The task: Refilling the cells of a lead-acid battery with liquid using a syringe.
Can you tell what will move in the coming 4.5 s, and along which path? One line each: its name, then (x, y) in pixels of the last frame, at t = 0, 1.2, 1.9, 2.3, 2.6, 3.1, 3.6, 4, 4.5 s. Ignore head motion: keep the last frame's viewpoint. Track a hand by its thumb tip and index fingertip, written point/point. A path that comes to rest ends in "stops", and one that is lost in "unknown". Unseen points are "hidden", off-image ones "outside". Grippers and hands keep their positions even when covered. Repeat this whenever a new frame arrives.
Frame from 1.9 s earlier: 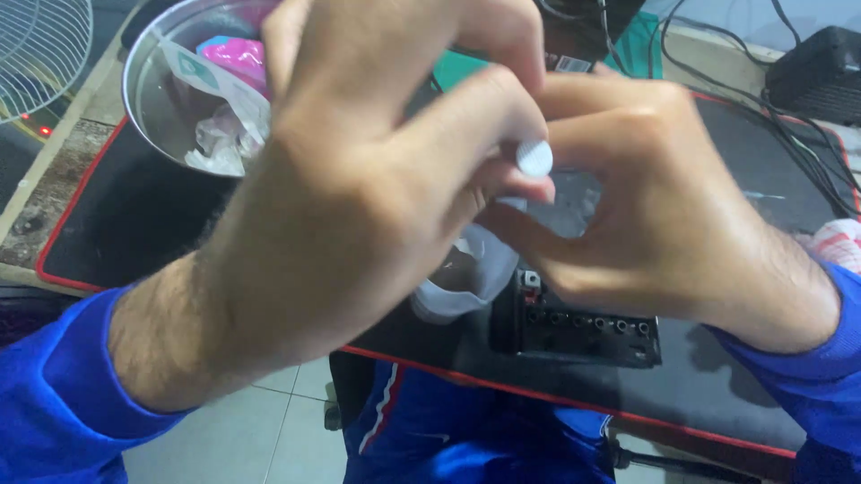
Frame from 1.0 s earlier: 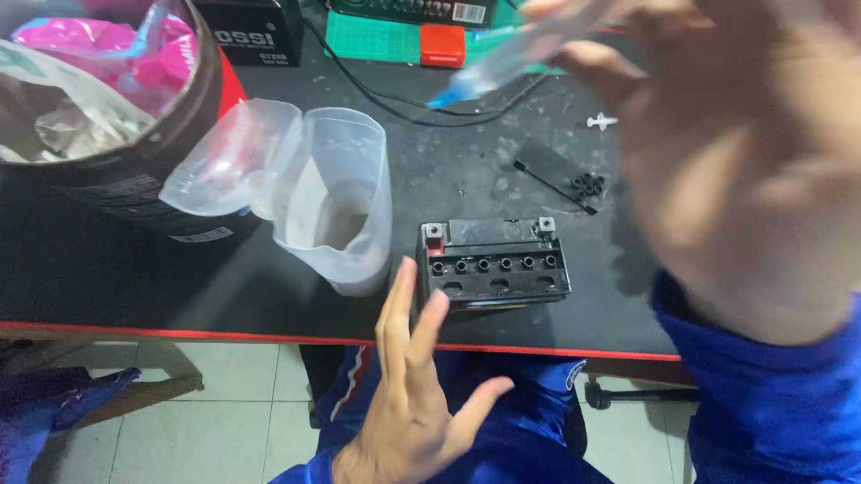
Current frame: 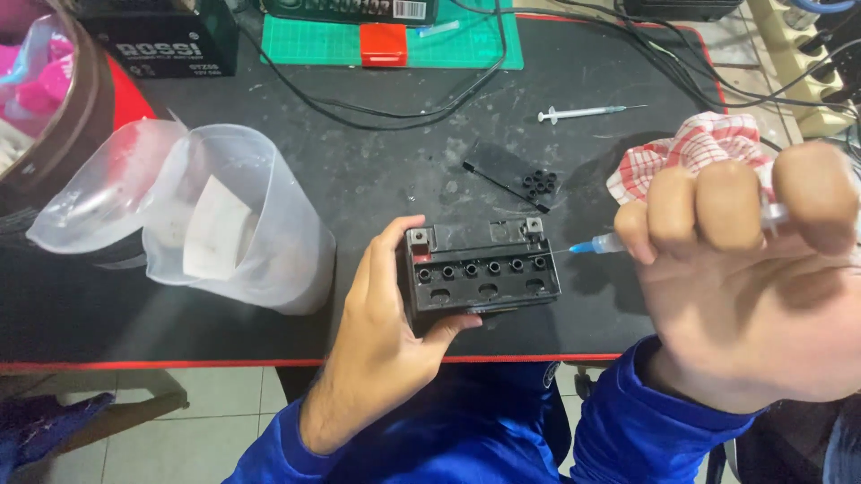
large clear syringe with blue needle hub: (700, 229) (708, 237) (669, 228) (660, 229) (648, 233) (679, 224) (628, 229) (623, 230) (611, 236)
left hand: (476, 319)/(418, 221) (489, 330)/(436, 228) (471, 334)/(427, 231) (471, 334)/(427, 232) (470, 333)/(427, 231) (472, 333)/(432, 235) (463, 336)/(422, 233) stops
right hand: (842, 235)/(818, 259) outside/(739, 276) outside/(693, 264) (852, 178)/(690, 250) (818, 190)/(685, 242) outside/(707, 239) (755, 220)/(666, 248) (703, 230)/(673, 253) (694, 232)/(660, 256)

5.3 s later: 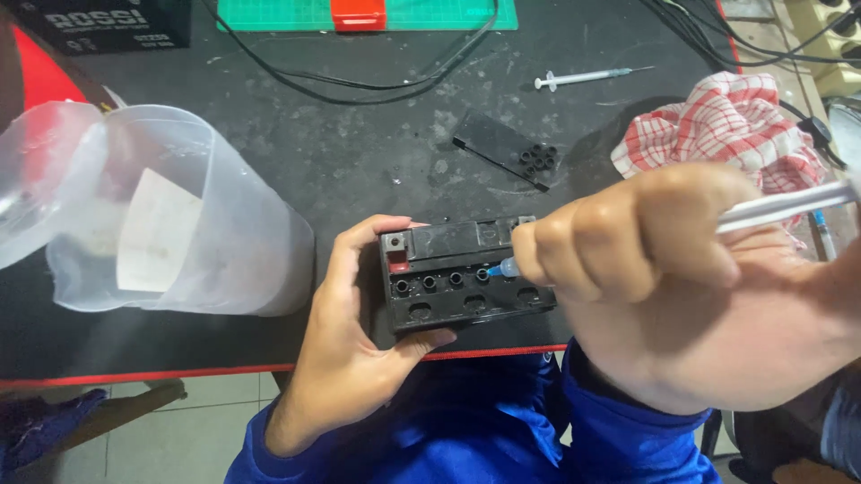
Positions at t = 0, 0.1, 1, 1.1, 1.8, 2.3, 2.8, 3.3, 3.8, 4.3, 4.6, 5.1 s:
large clear syringe with blue needle hub: (666, 231) (696, 231) (705, 241) (693, 242) (663, 246) (565, 270) (520, 291) (502, 289) (535, 275) (594, 257) (581, 233) (564, 239)

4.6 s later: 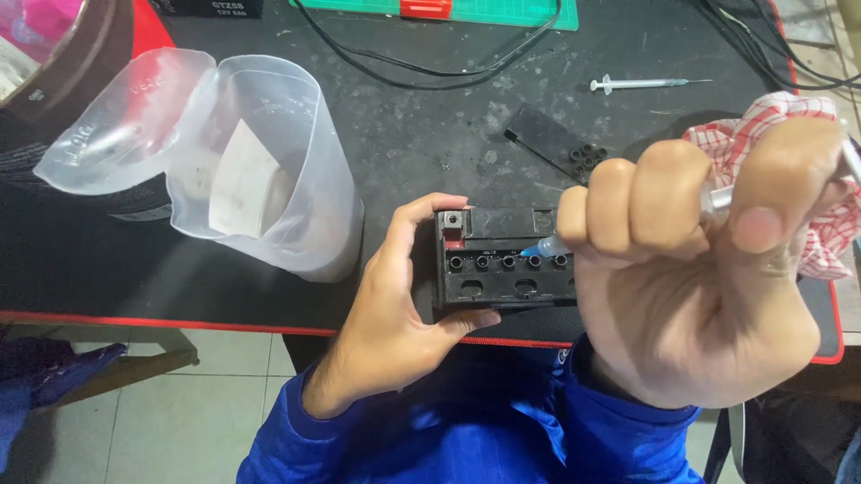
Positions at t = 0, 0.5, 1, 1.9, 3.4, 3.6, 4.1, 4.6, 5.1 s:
large clear syringe with blue needle hub: (679, 210) (662, 214) (799, 238) (756, 236) (626, 202) (600, 207) (544, 224) (534, 235) (731, 193)
left hand: (501, 320)/(462, 205) (502, 321)/(462, 205) (503, 319)/(461, 203) (499, 318)/(462, 206) (500, 319)/(462, 201) (498, 321)/(463, 203) (497, 321)/(462, 203) (497, 322)/(461, 203) (487, 319)/(438, 205)
right hand: (740, 214)/(744, 240) (693, 218)/(720, 237) outside outside/(794, 245) (774, 188)/(719, 169) (725, 151)/(678, 175) (642, 192)/(619, 175) (598, 219)/(620, 197) outside

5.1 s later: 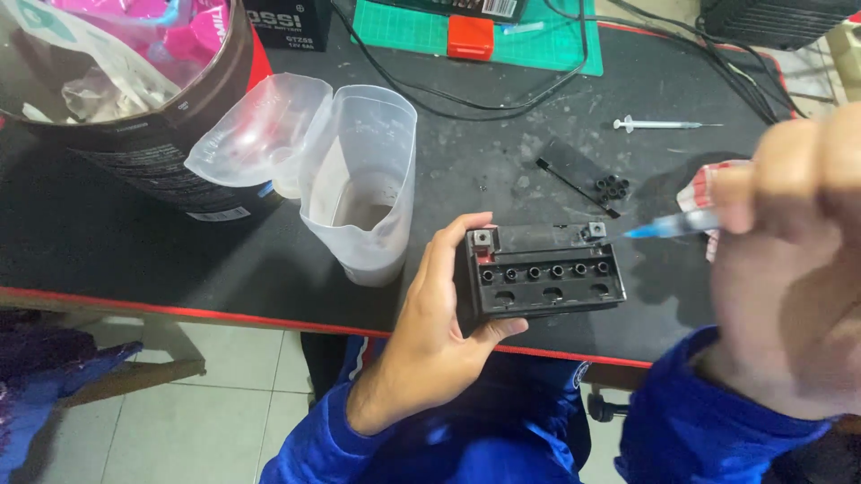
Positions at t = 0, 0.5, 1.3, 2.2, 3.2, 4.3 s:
large clear syringe with blue needle hub: (753, 215) (728, 210) (613, 214) (636, 219) (605, 207) (641, 214)
left hand: (526, 325)/(487, 220) (510, 317)/(477, 208) (506, 312)/(471, 201) stops
right hand: outside (846, 223)/(822, 214) (673, 205)/(672, 214) (734, 207)/(713, 133) (665, 194)/(657, 198) (709, 202)/(696, 213)

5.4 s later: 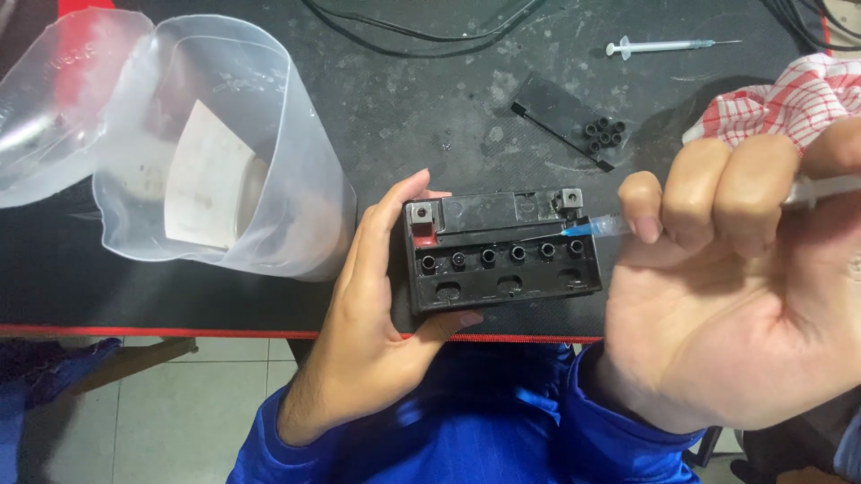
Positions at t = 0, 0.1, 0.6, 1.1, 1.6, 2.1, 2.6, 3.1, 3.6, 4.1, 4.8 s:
large clear syringe with blue needle hub: (720, 206) (709, 210) (669, 211) (634, 219) (712, 221) (666, 214) (635, 205) (638, 215) (655, 225) (635, 242) (663, 218)
right hand: (838, 214)/(837, 150) (825, 223)/(820, 206) (813, 207)/(786, 214) (769, 206)/(749, 221) (839, 251)/(807, 275) (833, 259)/(768, 249) unknown

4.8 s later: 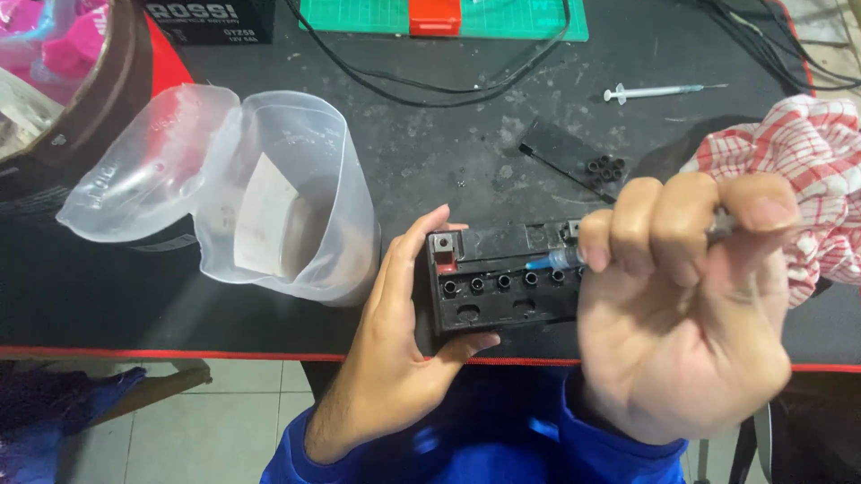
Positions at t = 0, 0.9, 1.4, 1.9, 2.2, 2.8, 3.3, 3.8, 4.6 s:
large clear syringe with blue needle hub: (652, 242) (691, 243) (726, 248) (701, 257) (687, 267) (661, 265) (672, 247) (658, 246) (709, 266)
right hand: (739, 238)/(747, 228) (815, 248)/(767, 242) (857, 248)/(855, 198) (854, 268)/(790, 254) (850, 280)/(786, 259) (794, 271)/(742, 260) (779, 248)/(774, 230) (737, 239)/(747, 248) (838, 276)/(820, 241)

